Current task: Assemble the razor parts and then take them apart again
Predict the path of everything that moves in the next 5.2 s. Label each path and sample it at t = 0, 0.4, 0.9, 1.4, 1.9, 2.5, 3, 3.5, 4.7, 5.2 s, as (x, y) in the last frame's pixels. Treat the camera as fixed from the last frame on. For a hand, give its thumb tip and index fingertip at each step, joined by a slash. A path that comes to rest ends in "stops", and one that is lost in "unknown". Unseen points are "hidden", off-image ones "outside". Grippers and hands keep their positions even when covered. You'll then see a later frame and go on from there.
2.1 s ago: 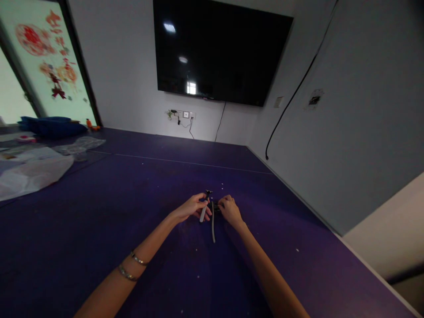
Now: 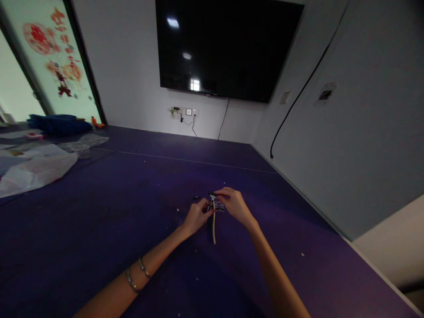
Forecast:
razor with gray and black handle: (209, 208) (209, 207) (209, 206) (208, 202) (205, 198) (208, 209) (206, 215) stops
small black razor cartridge: (197, 198) (197, 198) (197, 198) hidden hidden hidden hidden (197, 197) (198, 198) (215, 196)
left hand: (215, 210)/(211, 210) (215, 210)/(212, 209) (214, 209)/(212, 211) (212, 202)/(210, 200) (208, 193)/(211, 192) (200, 192)/(200, 191) (200, 194)/(201, 192) (196, 198)/(199, 195) (196, 199)/(198, 199) (213, 198)/(214, 198)
right hand: (221, 196)/(213, 194) (221, 197)/(213, 195) (221, 197)/(213, 195) (220, 194)/(216, 187) (207, 201)/(205, 202) (210, 210)/(213, 213) (208, 215)/(213, 213) (233, 204)/(234, 199) (237, 207)/(237, 202) (232, 202)/(231, 198)

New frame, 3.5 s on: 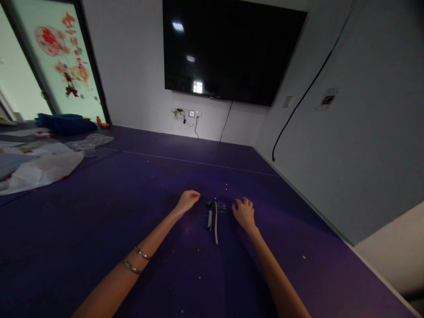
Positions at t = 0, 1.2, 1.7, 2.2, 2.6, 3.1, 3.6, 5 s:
small black razor cartridge: (199, 197) (199, 198) (217, 196) (221, 197) (221, 197) (218, 198) (219, 199) hidden
left hand: (198, 198)/(202, 196) (198, 199)/(200, 200) (215, 199)/(216, 199) (217, 200)/(219, 199) (218, 198)/(219, 198) (217, 197)/(217, 199) (216, 198)/(217, 200) (220, 211)/(222, 201)
right hand: (234, 205)/(235, 200) (238, 209)/(238, 203) (234, 203)/(233, 200) (223, 199)/(222, 199) (223, 198)/(223, 197) (220, 202)/(217, 197) (223, 202)/(221, 201) (226, 205)/(223, 205)

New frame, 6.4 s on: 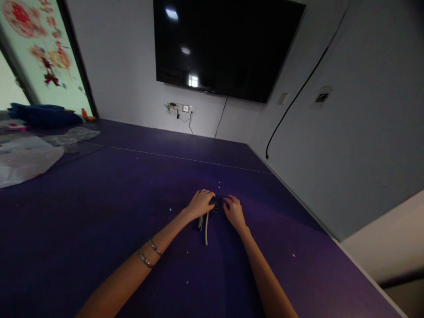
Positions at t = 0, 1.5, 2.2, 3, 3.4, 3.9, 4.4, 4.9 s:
razor with gray and black handle: (201, 220) (207, 209) (236, 216) (264, 223) (265, 225) (268, 228) stops
long curved cream handle: (207, 224) (207, 224) (207, 224) (211, 224) (222, 219) (243, 227) (277, 223) (276, 228)
left hand: (214, 206)/(216, 197) (207, 216)/(204, 220) (221, 227)/(216, 230) (209, 222)/(204, 225) (216, 217)/(210, 222) (236, 226)/(229, 227) (213, 203)/(213, 202) (212, 209)/(213, 200)
right hand: (225, 203)/(223, 199) (221, 204)/(220, 200) (236, 211)/(235, 208) (264, 219)/(261, 219) (242, 214)/(240, 209) (235, 213)/(235, 210) (271, 212)/(267, 213) (272, 220)/(269, 220)

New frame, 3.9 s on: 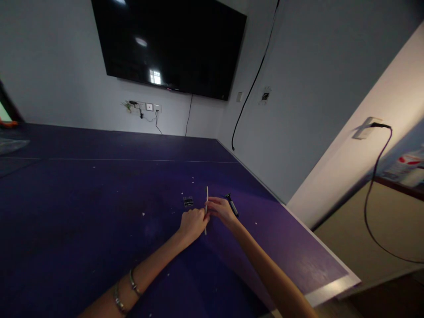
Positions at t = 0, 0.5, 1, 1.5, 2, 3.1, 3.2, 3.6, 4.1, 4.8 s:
long curved cream handle: (206, 209) (239, 202) (240, 207) (240, 207) (236, 209) stops
clear pack of razor cartridges: (188, 202) (189, 202) (188, 202) (189, 202) (204, 204) (245, 200) stops
left hand: (208, 214)/(203, 217) (187, 198)/(187, 198) (187, 205)/(188, 197) (188, 205)/(189, 197) (203, 210)/(203, 197) (190, 218)/(190, 207) (188, 218)/(189, 207) (185, 219)/(186, 209) (155, 213)/(154, 204) (140, 216)/(138, 207)
right hand: (207, 203)/(207, 200) (238, 196)/(235, 197) (240, 202)/(238, 203) (239, 202)/(238, 202) (219, 212)/(214, 194) (249, 204)/(240, 191) (249, 204)/(240, 191) (248, 205)/(241, 193) (228, 200)/(225, 191) (209, 216)/(209, 207)

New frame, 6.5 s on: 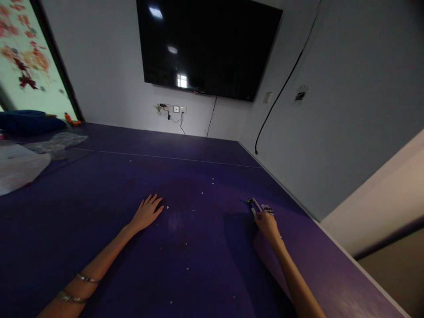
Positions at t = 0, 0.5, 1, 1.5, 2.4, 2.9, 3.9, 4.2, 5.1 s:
razor with gray and black handle: (254, 211) (239, 202) (219, 206) (201, 205) (192, 204) stops
long curved cream handle: (258, 208) (258, 208) (258, 208) (258, 208) (258, 208) (262, 213) (204, 204) stops
left hand: (163, 206)/(161, 199) (203, 201)/(204, 202) (222, 202)/(217, 213) (203, 200)/(198, 207) (196, 204)/(190, 206) (195, 207)/(191, 210) (190, 203)/(189, 209) stops
right hand: (257, 218)/(254, 217) (243, 209)/(240, 209) (225, 217)/(220, 212) (231, 222)/(231, 215) (273, 225)/(273, 221) (266, 221)/(271, 227) (205, 211)/(208, 215) (204, 211)/(208, 215) (273, 215)/(265, 206)

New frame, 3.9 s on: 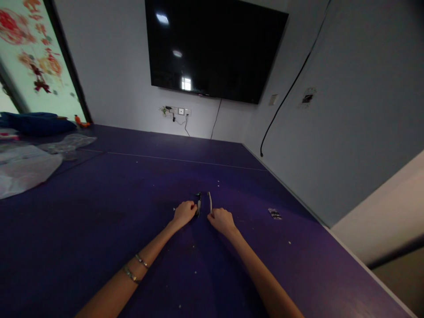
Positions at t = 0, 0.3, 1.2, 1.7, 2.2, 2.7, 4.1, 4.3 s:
clear pack of razor cartridges: (275, 214) (275, 214) (274, 213) (275, 213) (267, 209) (228, 203) (220, 201) (220, 201)
right hand: (211, 214)/(214, 218) (210, 214)/(214, 218) (280, 219)/(272, 210) (277, 217)/(270, 212) (270, 213)/(263, 209) (231, 208)/(224, 201) (209, 214)/(209, 211) (209, 214)/(207, 212)

